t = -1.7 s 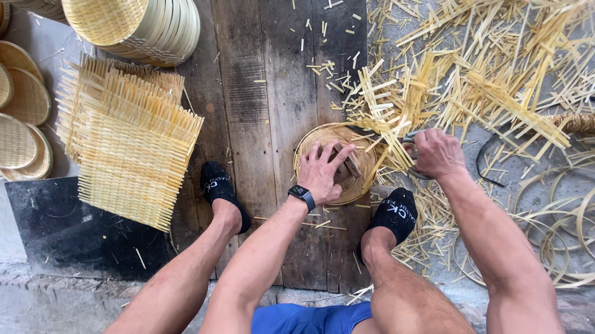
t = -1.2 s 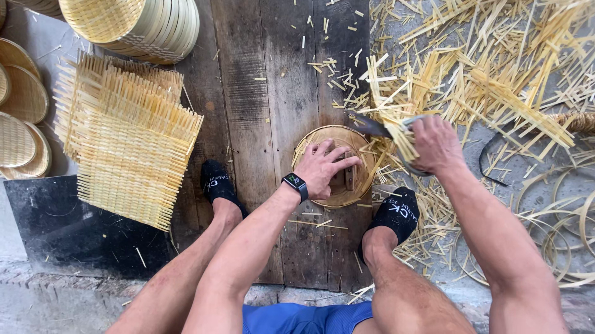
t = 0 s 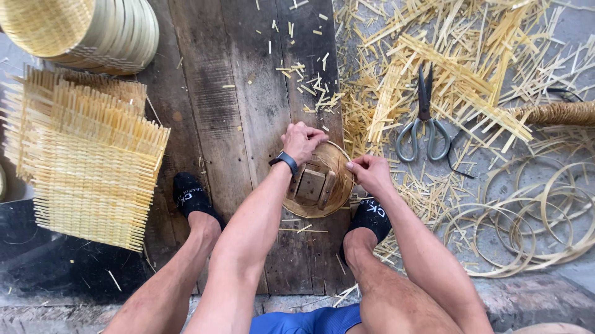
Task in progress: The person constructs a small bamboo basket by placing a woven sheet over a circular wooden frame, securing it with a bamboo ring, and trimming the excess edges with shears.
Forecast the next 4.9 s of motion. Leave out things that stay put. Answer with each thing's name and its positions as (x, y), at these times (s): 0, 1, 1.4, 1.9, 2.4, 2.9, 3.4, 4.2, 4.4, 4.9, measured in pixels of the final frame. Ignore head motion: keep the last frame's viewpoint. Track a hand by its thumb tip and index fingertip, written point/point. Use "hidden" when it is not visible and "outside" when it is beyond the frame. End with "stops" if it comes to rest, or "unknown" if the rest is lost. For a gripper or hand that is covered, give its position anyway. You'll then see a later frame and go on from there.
small round bamboo basket: (316, 180) (310, 159) (305, 157) (315, 158) (291, 175) hidden hidden hidden hidden hidden
round wooden mold with block handle: (314, 183) (309, 158) (314, 163) (326, 176) (365, 175) (348, 164) (311, 149) (309, 149) hidden hidden
square woven bamboo sheet: (98, 181) (98, 181) (98, 181) (98, 181) (98, 181) (98, 181) (98, 181) (47, 132) (306, 170) (306, 155)
left hand: (326, 135)/(322, 131) (292, 189)/(298, 186) (283, 183)/(285, 174) (291, 168)/(294, 152) (259, 182)/(261, 188) (326, 154)/(328, 166) (174, 183)/(109, 160) (145, 196)/(129, 186) (293, 213)/(300, 208) (266, 160)/(261, 152)
right hand: (348, 164)/(351, 164) (342, 183)/(339, 185) (343, 177)/(354, 159) (329, 182)/(326, 159) (383, 191)/(371, 168) (370, 186)/(354, 165) (343, 172)/(338, 168) (380, 163)/(364, 162) (371, 160)/(357, 155) (343, 157)/(352, 151)

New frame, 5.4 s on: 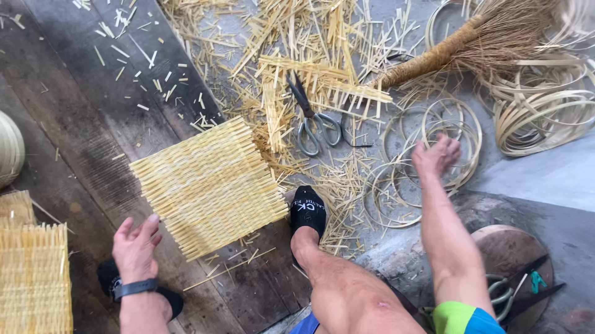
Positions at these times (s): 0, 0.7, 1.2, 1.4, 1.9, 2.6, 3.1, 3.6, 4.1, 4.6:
square woven bamboo sheet: (210, 187) (210, 187) (210, 187) (210, 187) (210, 187) (210, 187) (210, 187) (210, 187) (210, 187) (202, 170)
thin bamboo ring: (451, 139) (297, 251) (257, 317) (184, 250) (190, 215) (212, 178) (211, 180) (215, 182) (211, 186) (209, 178)
left hand: (155, 220)/(134, 218) (256, 218)/(251, 194) (134, 237)/(182, 267) (106, 210)/(154, 224) (106, 223)/(134, 223) (170, 196)/(164, 194) (173, 198)/(166, 197) (176, 199)/(173, 199) (170, 196)/(156, 190) (185, 146)/(188, 142)
right hand: (419, 145)/(440, 137) (284, 203)/(263, 187) (182, 279)/(178, 275) (175, 277)/(174, 270) (236, 150)/(231, 174) (249, 161)/(253, 155) (247, 162)/(250, 157) (250, 163)/(254, 158) (238, 171)/(243, 155) (205, 219)/(182, 203)

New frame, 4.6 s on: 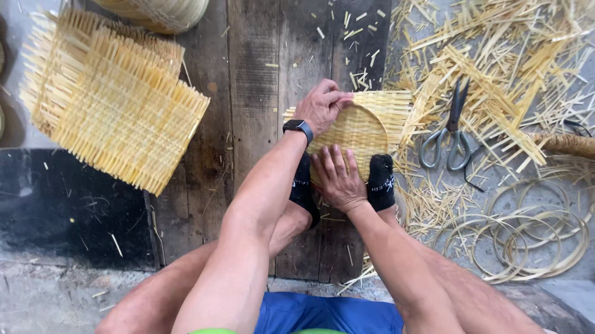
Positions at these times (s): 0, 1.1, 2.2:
large metal shears: (452, 130) (452, 130) (427, 155)
square woven bamboo sheet: (351, 135) (340, 151) (340, 189)
thin bamboo ring: (346, 144) (339, 154) (334, 180)
left hand: (349, 103)/(350, 100) (346, 97)/(334, 108) (360, 192)/(329, 146)
right hand: (318, 176)/(317, 152) (371, 110)/(368, 134) (416, 183)/(435, 174)

